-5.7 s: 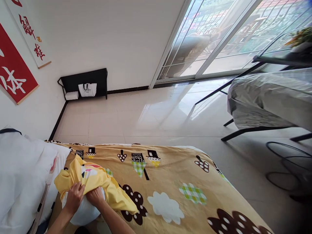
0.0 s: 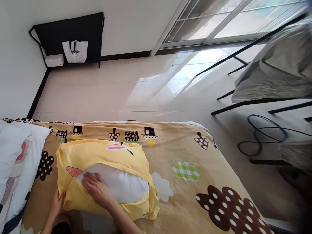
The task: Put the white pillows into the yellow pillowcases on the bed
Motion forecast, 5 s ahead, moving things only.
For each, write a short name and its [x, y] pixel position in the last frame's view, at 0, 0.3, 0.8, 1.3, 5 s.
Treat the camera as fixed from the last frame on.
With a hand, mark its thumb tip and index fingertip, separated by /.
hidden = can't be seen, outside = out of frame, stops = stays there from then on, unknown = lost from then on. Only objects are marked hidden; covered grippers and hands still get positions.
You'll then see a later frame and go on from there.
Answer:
white pillow: [112, 182] [111, 178] [103, 176] [103, 177] [101, 183]
left hand: [64, 190]/[63, 188] [55, 181]/[59, 183] [62, 159]/[59, 157] [65, 175]/[66, 171] [62, 168]/[62, 167]
right hand: [91, 189]/[83, 182] [91, 185]/[82, 177] [77, 178]/[71, 175] [81, 171]/[78, 167] [82, 178]/[77, 171]

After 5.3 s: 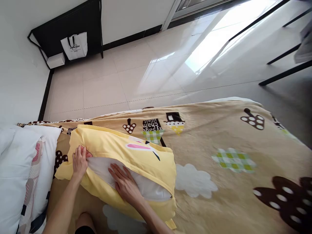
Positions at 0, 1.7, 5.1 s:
yellow cartoon pillowcase: [125, 156] [130, 162] [125, 166]
white pillow: [131, 175] hidden [126, 190]
left hand: [82, 157]/[84, 148] [85, 168]/[88, 167] [82, 160]/[84, 152]

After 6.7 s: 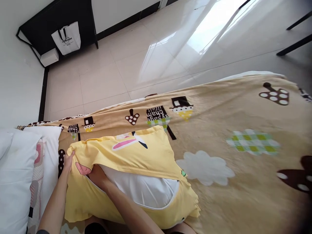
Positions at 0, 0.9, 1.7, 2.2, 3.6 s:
yellow cartoon pillowcase: [129, 161] hidden [118, 160] [120, 161] [116, 150]
white pillow: [134, 187] [115, 182] [108, 182] [109, 182] [107, 175]
right hand: [85, 172]/[82, 166] [129, 189]/[121, 181] [160, 161]/[156, 160] [158, 176]/[149, 157] [168, 144]/[159, 137]

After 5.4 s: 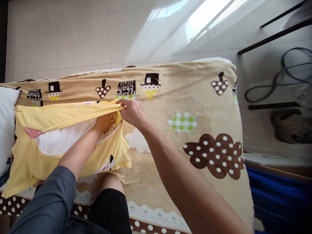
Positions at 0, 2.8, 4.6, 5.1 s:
yellow cartoon pillowcase: [71, 117] [70, 129] [78, 122] [75, 122]
white pillow: [66, 140] [62, 148] [66, 140] [69, 143]
left hand: [111, 124]/[116, 119] [92, 148]/[97, 139] [102, 161]/[114, 152] [123, 147]/[121, 140]
right hand: [123, 110]/[115, 104] [126, 109]/[119, 114] [137, 159]/[134, 168] [136, 148]/[134, 156]

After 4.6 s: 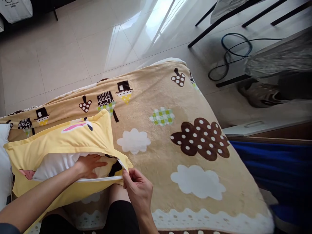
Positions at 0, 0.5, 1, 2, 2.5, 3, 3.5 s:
left hand: [99, 177]/[108, 165] [115, 158]/[112, 151] unknown
right hand: [123, 169]/[124, 179] [120, 159]/[122, 167] [125, 157]/[125, 164] [126, 163]/[125, 169] stops

